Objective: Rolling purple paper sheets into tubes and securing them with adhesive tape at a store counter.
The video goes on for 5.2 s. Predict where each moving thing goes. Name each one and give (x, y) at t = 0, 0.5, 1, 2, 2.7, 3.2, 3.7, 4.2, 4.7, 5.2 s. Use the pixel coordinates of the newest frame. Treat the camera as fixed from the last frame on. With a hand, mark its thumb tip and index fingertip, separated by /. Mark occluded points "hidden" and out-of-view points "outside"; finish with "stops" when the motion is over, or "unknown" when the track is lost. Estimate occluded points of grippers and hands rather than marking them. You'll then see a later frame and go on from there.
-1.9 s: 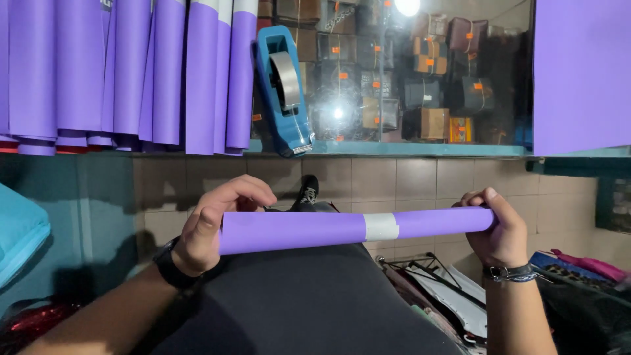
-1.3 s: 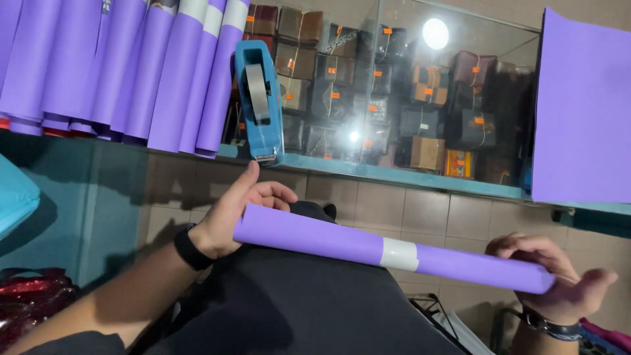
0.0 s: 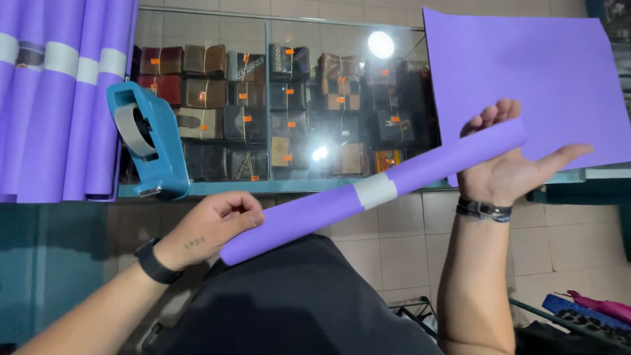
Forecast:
taped purple paper tube: (373, 192) (356, 125) (313, 75) (316, 103) (296, 98) (316, 89) (321, 87) (296, 72) (226, 50) (209, 65)
left hand: (263, 214)/(263, 222) (272, 152)/(267, 107) (371, 96)/(354, 35) (368, 103)/(340, 92) (368, 104)/(349, 91) (373, 107)/(352, 89) (370, 104)/(335, 91) (348, 22)/(340, 17) outside outside
right hand: (585, 150)/(510, 107) (315, 118)/(336, 99) (510, 102)/outside (316, 192)/outside unknown

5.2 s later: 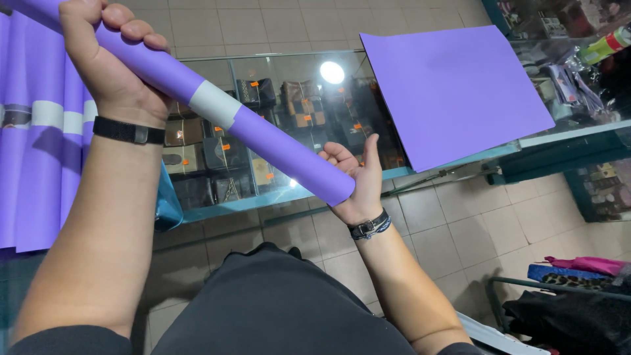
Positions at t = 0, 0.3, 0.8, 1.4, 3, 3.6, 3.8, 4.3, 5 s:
taped purple paper tube: (202, 97) (203, 107) (215, 137) (83, 105) hidden hidden hidden hidden hidden
purple paper sheet: (454, 94) (454, 94) (454, 94) (454, 94) (454, 94) (454, 94) (454, 94) (531, 55) (552, 91)
left hand: (98, 1)/(99, 13) (103, 19)/(105, 31) (141, 50)/(163, 75) (118, 121)/(105, 121) (191, 133)/(177, 109) (403, 162)/(410, 161) (404, 160)/(410, 162) (415, 154)/(418, 147) (432, 132)/(433, 127)
right hand: (378, 136)/(328, 148) (401, 148)/(344, 160) (286, 217)/(281, 182) (208, 241)/(200, 209) (301, 255)/(305, 259) (388, 234)/(384, 236) (410, 219)/(405, 222) (421, 202)/(416, 205) (459, 191)/(454, 187)

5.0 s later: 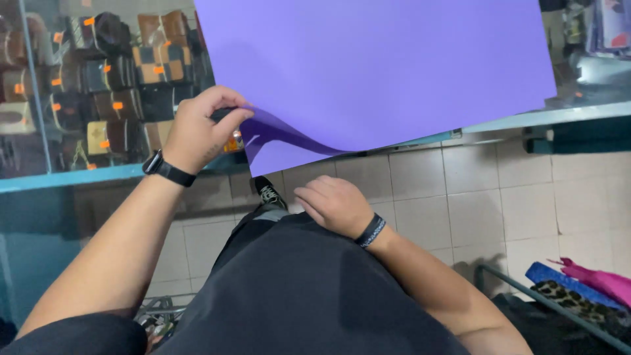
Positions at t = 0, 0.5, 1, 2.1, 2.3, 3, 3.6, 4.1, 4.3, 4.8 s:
purple paper sheet: (380, 64) (357, 59) (329, 68) (354, 70) (363, 70) (418, 59) (403, 6) outside outside outside
left hand: (250, 113)/(250, 106) (200, 101)/(191, 85) (186, 66)/(174, 50) (365, 225)/(372, 219) (343, 193)/(371, 176) (425, 128)/(421, 117) (410, 108)/(415, 67) (401, 96)/(396, 67) (394, 100)/(390, 67) (386, 96)/(382, 82)
right hand: (299, 199)/(296, 192) (283, 169)/(266, 159) (280, 158)/(284, 152) (409, 161)/(407, 159) (435, 159)/(430, 155) (435, 180)/(461, 122) (454, 113)/(453, 83) (453, 86)/(442, 45) (451, 84)/(445, 55) (451, 59)/(441, 53)

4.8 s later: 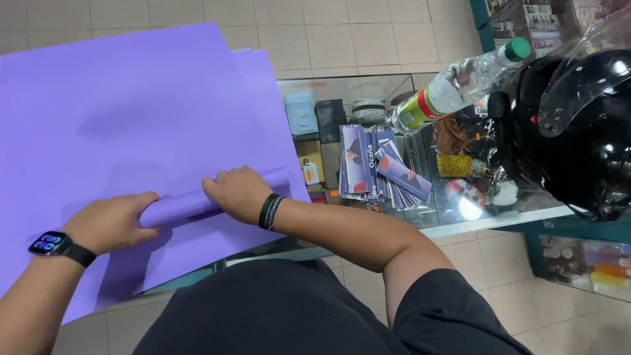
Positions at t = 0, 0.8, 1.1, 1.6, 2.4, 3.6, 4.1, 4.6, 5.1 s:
purple paper sheet: (158, 143) (148, 167) (145, 165) (161, 170) (167, 197) (169, 216) (174, 211) (167, 212) (156, 208)
left hand: (154, 230)/(159, 212) (152, 243)/(144, 231) (151, 239)/(141, 226) (141, 239)/(139, 220) (131, 260)/(133, 241) (120, 268)/(123, 248) (125, 253)/(122, 234) (115, 259)/(105, 243) (101, 264)/(86, 249)
right hand: (226, 191)/(215, 185) (209, 221)/(210, 207) (214, 218)/(213, 205) (243, 208)/(243, 192) (243, 217)/(245, 202) (252, 231)/(256, 218) (248, 232)/(254, 221) (227, 223)/(238, 205) (240, 205)/(239, 187)

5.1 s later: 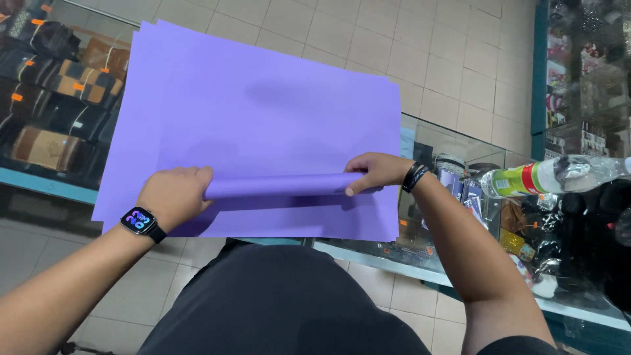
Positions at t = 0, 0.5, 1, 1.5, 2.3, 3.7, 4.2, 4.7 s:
purple paper sheet: (276, 173) (276, 183) (276, 173) (272, 181) (269, 185) (269, 194) (256, 196) (262, 200)
left hand: (208, 200)/(203, 183) (211, 202)/(202, 183) (207, 204)/(198, 190) (203, 201)/(192, 184) (204, 201)/(195, 184) (208, 208)/(202, 193) (202, 218)/(199, 210) (211, 223)/(207, 214)
right hand: (348, 197)/(346, 183) (344, 195)/(339, 189) (343, 164)/(346, 160) (337, 211)/(339, 183) (336, 210)/(331, 194) (330, 218)/(322, 208) (318, 210)/(317, 197) (319, 210)/(321, 197)

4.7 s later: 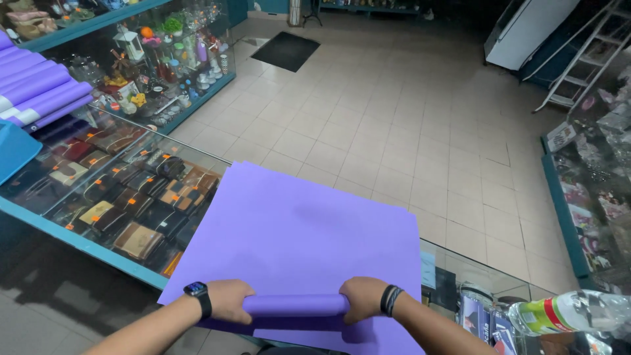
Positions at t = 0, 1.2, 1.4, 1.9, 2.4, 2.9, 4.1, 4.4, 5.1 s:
purple paper sheet: (296, 302) (293, 289) (290, 290) (295, 303) (296, 307) (286, 310) outside outside outside
left hand: (249, 318)/(246, 310) (262, 306)/(253, 295) (262, 312)/(254, 302) (266, 312)/(260, 301) (261, 317)/(260, 302) (251, 315)/(248, 304) outside outside outside
right hand: (347, 319)/(350, 307) (337, 307)/(338, 292) (329, 306)/(331, 287) (329, 324)/(334, 308) (325, 329)/(336, 314) (324, 330)/(333, 315) outside outside outside

